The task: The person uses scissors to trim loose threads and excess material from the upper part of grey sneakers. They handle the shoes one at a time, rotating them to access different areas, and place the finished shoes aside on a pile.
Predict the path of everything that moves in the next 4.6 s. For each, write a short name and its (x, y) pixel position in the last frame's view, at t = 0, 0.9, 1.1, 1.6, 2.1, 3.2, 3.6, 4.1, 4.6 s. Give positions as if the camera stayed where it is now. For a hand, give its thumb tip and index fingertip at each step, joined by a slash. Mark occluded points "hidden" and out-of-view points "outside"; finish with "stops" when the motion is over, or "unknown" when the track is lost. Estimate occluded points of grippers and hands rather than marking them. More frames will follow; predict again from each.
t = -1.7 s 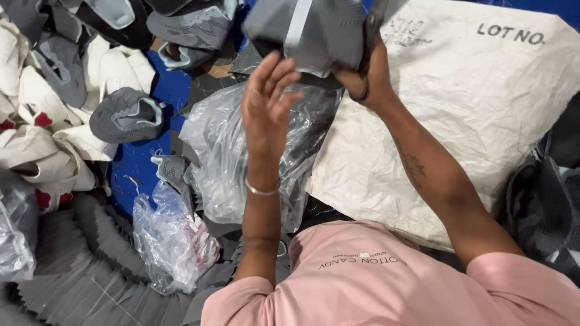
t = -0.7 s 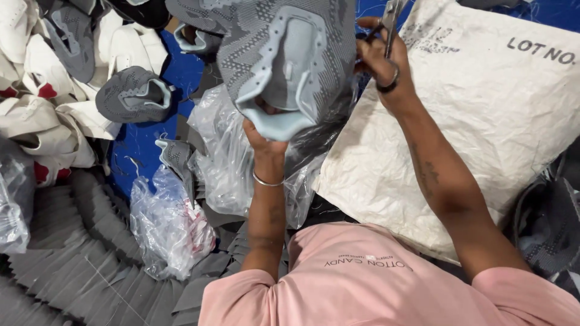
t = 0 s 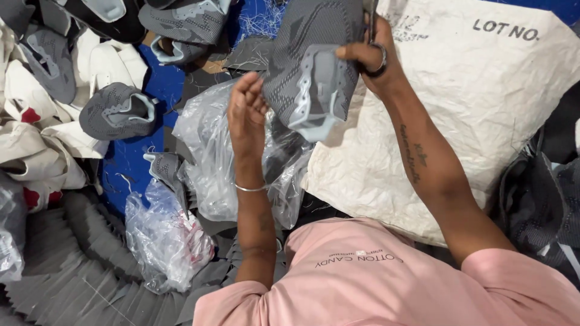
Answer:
large metal scissors: (372, 32) (320, 47) (354, 44) (362, 37) (369, 31) (391, 11) (326, 43) (326, 31) (375, 9)
grey knit sneaker upper: (313, 68) (295, 97) (304, 75) (359, 50) outside stops
grey knit sneaker upper: hidden hidden hidden hidden hidden (227, 16) (281, 17) outside (318, 51)
left hand: (254, 101)/(256, 79) (174, 67)/(123, 71) (279, 117)/(271, 90) (351, 109)/(364, 98) (350, 108)/(353, 98) (210, 19)/(188, 25) (274, 51)/(253, 41) (238, 24)/(235, 32) (285, 108)/(291, 111)
right hand: (345, 51)/(338, 15) (305, 96)/(296, 64) (328, 60)/(319, 33) (332, 46)/(335, 43) (358, 25)/(357, 20) (370, 11)/(370, 6) (334, 51)/(335, 37) (326, 68)/(330, 56) (353, 28)/(345, 4)

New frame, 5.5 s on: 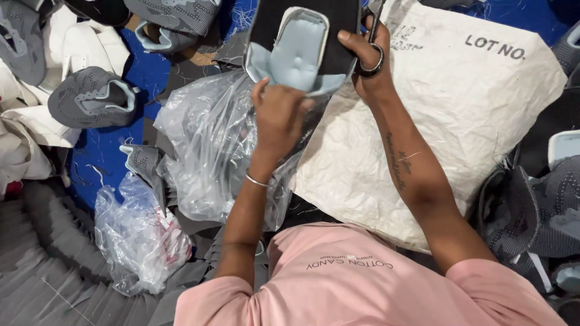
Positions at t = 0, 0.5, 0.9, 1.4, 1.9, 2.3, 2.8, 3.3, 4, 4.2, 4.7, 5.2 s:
large metal scissors: (374, 27) (375, 17) (336, 41) (336, 39) outside outside (425, 4) (324, 31) (406, 6) (405, 9) (417, 18) (409, 12)
grey knit sneaker upper: (304, 45) (255, 72) (250, 72) (542, 105) (577, 210) stops
grey knit sneaker upper: hidden hidden hidden hidden hidden hidden outside (269, 9) (324, 23) (322, 27) (344, 35) (317, 52)
left hand: (311, 103)/(302, 94) (205, 99)/(224, 86) (199, 104)/(217, 83) (419, 162)/(453, 155) outside outside outside outside (290, 42)/(296, 48) (285, 59)/(278, 78) (226, 75)/(192, 44) (282, 97)/(271, 82)
right hand: (347, 37)/(343, 15) (359, 21)/(351, 11) (323, 53)/(330, 25) (328, 57)/(336, 41) outside (398, 4)/outside (382, 8)/outside (324, 45)/(336, 19) (370, 37)/outside (366, 41)/outside (387, 35)/outside (381, 23)/outside

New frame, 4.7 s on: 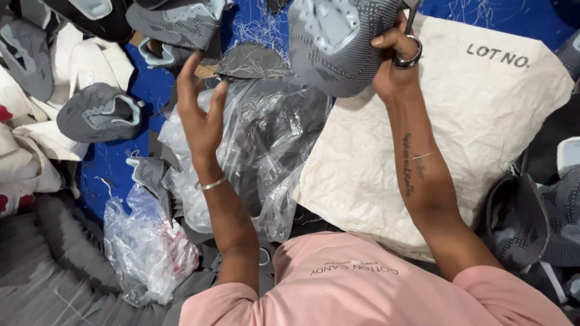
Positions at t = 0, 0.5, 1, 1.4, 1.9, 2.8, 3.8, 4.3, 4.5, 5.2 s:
large metal scissors: (410, 25) (403, 20) (301, 77) (308, 64) (310, 57) (316, 57) (335, 65) (351, 69) (356, 63) (359, 76)
grey knit sneaker upper: (340, 43) (314, 60) (195, 37) (227, 31) (220, 38) (234, 37) (281, 100) (251, 98) (275, 94) (256, 90)
left hand: (227, 83)/(195, 54) (280, 104)/(269, 89) (220, 82)/(211, 88) (263, 84)/(248, 93) (250, 93)/(237, 104) (274, 101)/(259, 106) (278, 122)/(263, 103) (264, 89)/(259, 92) (282, 75)/(279, 82) (261, 71)/(260, 79)
right hand: (382, 42)/(379, 2) (376, 31)/(379, 6) (290, 114)/(304, 70) (305, 83)/(316, 65) (305, 84)/(318, 72) (310, 78)/(325, 64) (314, 80)/(309, 70) (339, 57)/(335, 60) (357, 46)/(348, 56) (349, 85)/(348, 74)

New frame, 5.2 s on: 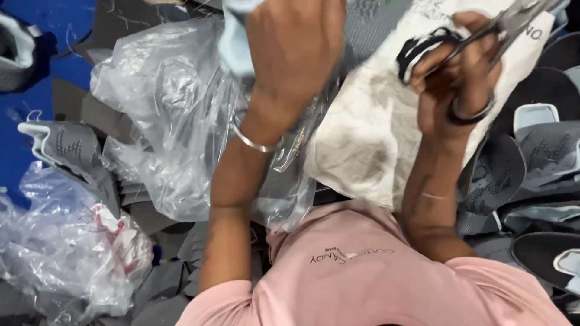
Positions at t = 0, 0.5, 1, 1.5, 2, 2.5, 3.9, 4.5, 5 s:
large metal scissors: (485, 41) (376, 91) (353, 69) (474, 33) (454, 31) (450, 48) (387, 115) (390, 113) (411, 104)
grey knit sneaker upper: (317, 32) (331, 13) (328, 2) (348, 29) (362, 38) (365, 50) (374, 59) (383, 44) outside
left hand: (340, 2)/(327, 13) outside outside (340, 28)/(334, 22) (343, 45)/(352, 32) (371, 48)/(372, 41) (367, 78)/(366, 66) (338, 73)/outside outside
right hand: (472, 52)/(451, 30) (363, 128)/(348, 100) (366, 89)/(334, 92) (410, 62)/(438, 23) (403, 55)/(418, 26) (405, 67)/(423, 45) (400, 127)/(372, 131) (392, 131)/(372, 127) (385, 129)/(387, 100)

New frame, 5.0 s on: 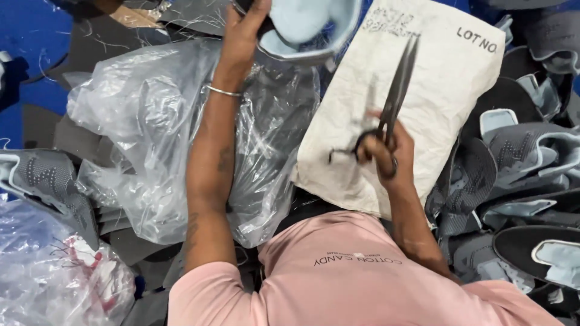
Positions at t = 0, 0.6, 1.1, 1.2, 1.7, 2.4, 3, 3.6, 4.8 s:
large metal scissors: (388, 118) (373, 63) (376, 72) (378, 70) (382, 57) (432, 2) outside (336, 19) outside
grey knit sneaker upper: (304, 25) (303, 37) (310, 50) (310, 52) (326, 54) (349, 33) outside outside outside
left hand: (262, 0)/outside (267, 5)/(279, 6) (282, 8)/(291, 22) (284, 12)/(293, 22) (303, 20)/(314, 30) (308, 2)/outside (317, 23)/outside outside outside
right hand: (369, 141)/(365, 116) (345, 86)/(366, 65) (385, 91)/(393, 68) (391, 86)/(396, 63) (384, 77)/(387, 63) (384, 45)/(387, 19) (379, 17)/(380, 5) (331, 31)/(345, 11) (325, 26)/(334, 13)

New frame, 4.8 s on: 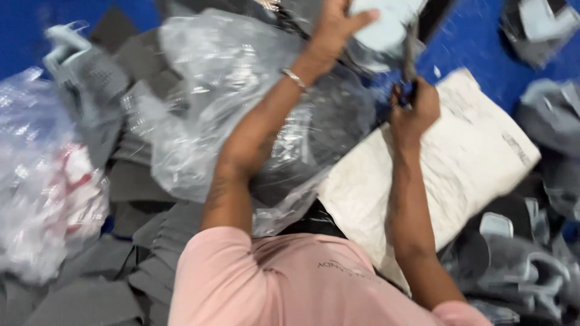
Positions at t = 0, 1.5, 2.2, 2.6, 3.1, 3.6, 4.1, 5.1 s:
large metal scissors: (410, 65) (415, 75) (374, 80) (421, 88) (439, 83) (438, 95) (443, 93) (438, 88)
grey knit sneaker upper: (390, 27) (376, 44) (378, 45) (377, 44) (387, 70) (402, 67) (406, 63) (406, 64)
left hand: (375, 13)/(377, 2) (349, 9)/(335, 32) (351, 9)/(342, 31) (355, 16)/(352, 31) (380, 72)/(388, 39) (399, 140)/(415, 118) (397, 102)/(418, 62) outside
right hand: (400, 85)/(414, 79) (386, 90)/(400, 86) (376, 100)/(384, 89) (391, 90)/(403, 87) (409, 87)/(414, 77) (416, 91)/(419, 75) (422, 88)/(429, 74) (422, 83)/(418, 78)

